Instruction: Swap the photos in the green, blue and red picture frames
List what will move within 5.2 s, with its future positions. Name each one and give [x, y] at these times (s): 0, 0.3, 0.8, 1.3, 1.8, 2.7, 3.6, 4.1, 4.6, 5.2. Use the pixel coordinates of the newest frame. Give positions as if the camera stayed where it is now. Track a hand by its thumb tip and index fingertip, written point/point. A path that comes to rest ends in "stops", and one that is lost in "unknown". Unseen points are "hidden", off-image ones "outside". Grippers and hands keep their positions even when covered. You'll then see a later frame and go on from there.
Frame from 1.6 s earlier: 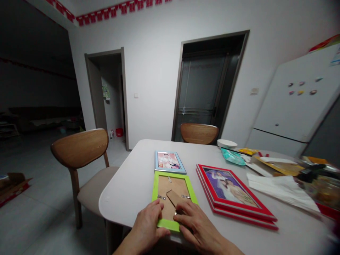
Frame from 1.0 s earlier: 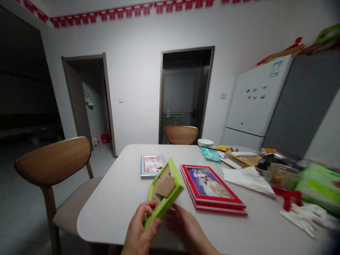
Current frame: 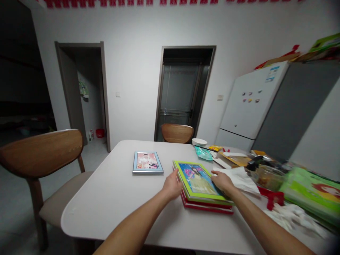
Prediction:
light blue picture frame: [147, 162] [147, 162] [142, 202] [138, 181] [141, 197] [147, 204] [144, 203] [147, 203] [150, 207] [149, 205]
brown backing board with stand: hidden hidden hidden hidden [139, 195] [145, 203] [140, 201] [143, 201] [145, 206] [145, 205]
pink portrait photo: [147, 161] [147, 161] [142, 198] hidden hidden hidden hidden hidden hidden hidden
left hand: [181, 184]/[178, 168] [155, 174]/[153, 169] [158, 252]/[159, 213] [140, 194]/[138, 187] [127, 227]/[122, 203] [136, 238]/[139, 209] [135, 240]/[138, 222] [136, 239]/[134, 228] [140, 245]/[139, 228] [140, 240]/[140, 226]
right hand: [212, 175]/[209, 170] [180, 179]/[176, 173] [163, 196]/[163, 184] [159, 193]/[158, 183] [152, 211]/[149, 201] [163, 191]/[161, 196] [143, 216]/[142, 218] [134, 198]/[134, 201] [146, 184]/[147, 183] [150, 204]/[151, 196]

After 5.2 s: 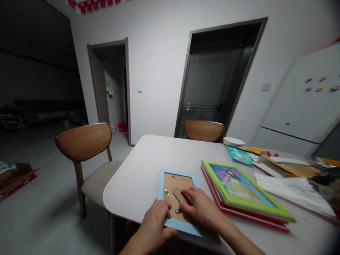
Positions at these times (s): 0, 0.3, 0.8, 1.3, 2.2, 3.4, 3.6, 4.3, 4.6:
light blue picture frame: [182, 200] [185, 203] [189, 208] [186, 202] [189, 196] [192, 206] stops
brown backing board with stand: [180, 199] [182, 197] [166, 181] [143, 188] stops
pink portrait photo: hidden hidden hidden hidden hidden [160, 195] [164, 177] hidden hidden
cream printed paper insert: hidden hidden hidden [185, 198] [183, 188] hidden hidden [193, 199] [189, 197]
left hand: [173, 231]/[173, 218] [170, 219]/[170, 206] [153, 185]/[152, 178] [132, 188]/[133, 182] [200, 212]/[196, 183] [164, 225]/[168, 197] [160, 198]/[166, 181] [186, 245]/[185, 218] [181, 245]/[185, 233]
right hand: [181, 199]/[180, 191] [188, 202]/[182, 191] [184, 188]/[181, 178] [202, 199]/[201, 186] [207, 192]/[202, 171] [174, 192]/[172, 181] [173, 180]/[170, 172] [201, 192]/[192, 186] [197, 190]/[189, 185]

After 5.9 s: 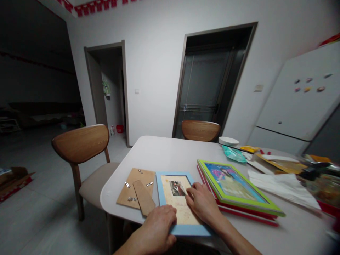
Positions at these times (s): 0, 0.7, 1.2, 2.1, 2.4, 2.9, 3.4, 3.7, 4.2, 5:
light blue picture frame: [182, 202] [182, 202] [182, 202] [175, 196] [172, 192] [170, 191] [172, 192] [171, 193] [174, 194] [175, 200]
brown backing board with stand: [138, 188] [136, 187] [141, 174] [174, 196] [170, 191] [166, 189] [168, 190] [166, 192] [168, 192] [168, 198]
left hand: [174, 241]/[178, 224] [133, 213]/[135, 191] [139, 196]/[137, 177] [173, 224]/[172, 214] [168, 226]/[168, 215] [162, 220]/[165, 212] [166, 221]/[165, 209] [165, 223]/[166, 210] [167, 226]/[166, 212] [166, 232]/[165, 219]
right hand: [186, 194]/[186, 194] [141, 208]/[144, 192] [159, 190]/[154, 173] [193, 212]/[186, 203] [185, 209]/[179, 203] [175, 216]/[168, 206] [183, 190]/[183, 195] [172, 190]/[169, 187] [161, 191]/[158, 194] [165, 179]/[164, 180]

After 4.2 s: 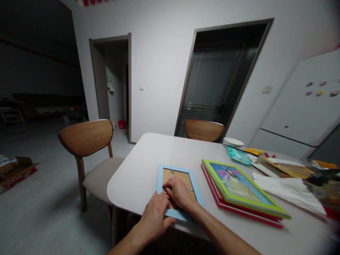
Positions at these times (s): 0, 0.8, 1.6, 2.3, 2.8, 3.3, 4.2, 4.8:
green picture frame: [239, 186] [239, 186] [239, 186] [239, 186] [239, 186] [209, 183] [184, 158] [184, 158]
light blue picture frame: [180, 191] [181, 197] [184, 204] [206, 170] [247, 184] [210, 169] [200, 159] [200, 159]
brown backing board with stand: [179, 189] [180, 195] [182, 201] hidden hidden hidden hidden hidden
pink portrait photo: hidden hidden hidden [202, 166] [242, 181] [207, 167] [200, 161] [193, 155]
red picture frame: [238, 205] [238, 205] [238, 205] [238, 205] [238, 205] [206, 188] [184, 170] [184, 170]
red picture frame: [241, 212] [241, 212] [241, 212] [241, 212] [241, 212] [207, 193] [189, 174] [189, 174]
left hand: [173, 222]/[173, 208] [173, 227]/[172, 214] [183, 244]/[183, 221] [206, 182]/[195, 167] [230, 196]/[225, 182] [194, 178]/[191, 173] [203, 153]/[187, 130] [176, 135]/[186, 157]
right hand: [167, 188]/[163, 190] [171, 177]/[170, 178] [175, 174]/[177, 177] [216, 178]/[213, 170] [262, 182]/[256, 176] [222, 176]/[217, 175] [206, 156]/[210, 129] [215, 141]/[210, 162]

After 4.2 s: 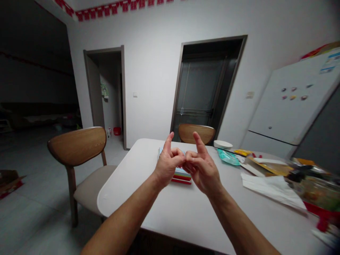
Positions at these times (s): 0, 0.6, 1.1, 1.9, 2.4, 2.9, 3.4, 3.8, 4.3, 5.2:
light blue picture frame: [178, 167] [178, 167] [174, 162] [182, 206] [180, 215] [183, 216] [182, 217] [182, 215] [180, 213] [183, 213]
brown backing board with stand: hidden hidden hidden [183, 204] [180, 212] [182, 213] [180, 214] [180, 213] [178, 210] [182, 210]
pink portrait photo: [188, 166] [178, 160] [174, 160] hidden hidden hidden hidden hidden hidden hidden
left hand: [186, 158]/[172, 136] [162, 142]/[172, 162] [164, 163]/[168, 179] [183, 235]/[191, 212] [200, 252]/[205, 236] [173, 224]/[167, 197] [167, 219]/[160, 193] [167, 219]/[160, 193] [166, 219]/[161, 194] [167, 216]/[161, 194]
right hand: [188, 160]/[192, 135] [197, 146]/[194, 166] [177, 170]/[180, 171] [211, 185]/[195, 183] [197, 202]/[192, 192] [194, 207]/[188, 203] [176, 189]/[175, 190] [170, 189]/[169, 186] [163, 201]/[164, 202] [184, 217]/[177, 207]

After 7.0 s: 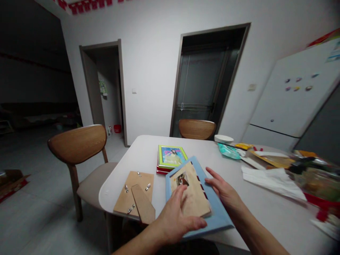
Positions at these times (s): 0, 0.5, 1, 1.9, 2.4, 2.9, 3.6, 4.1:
light blue picture frame: [194, 198] [190, 203] [194, 212] stops
pink portrait photo: hidden hidden [165, 201] [165, 182] hidden hidden hidden hidden
cream printed paper insert: [189, 191] [178, 196] [174, 192] [166, 185] [196, 200] [193, 205] [187, 205] [190, 206]
left hand: [203, 225]/[186, 186] [190, 193]/[179, 170] [149, 201]/[145, 183] [160, 205]/[165, 185] [179, 209]/[171, 188] outside/[191, 223] [142, 229]/[146, 199] [129, 217]/[134, 198]
right hand: [203, 178]/[204, 168] [188, 178]/[187, 163] [211, 200]/[207, 189] [178, 182]/[176, 170] [206, 188]/[207, 176] [201, 191]/[196, 182] [178, 197]/[174, 190] [147, 210]/[144, 192]

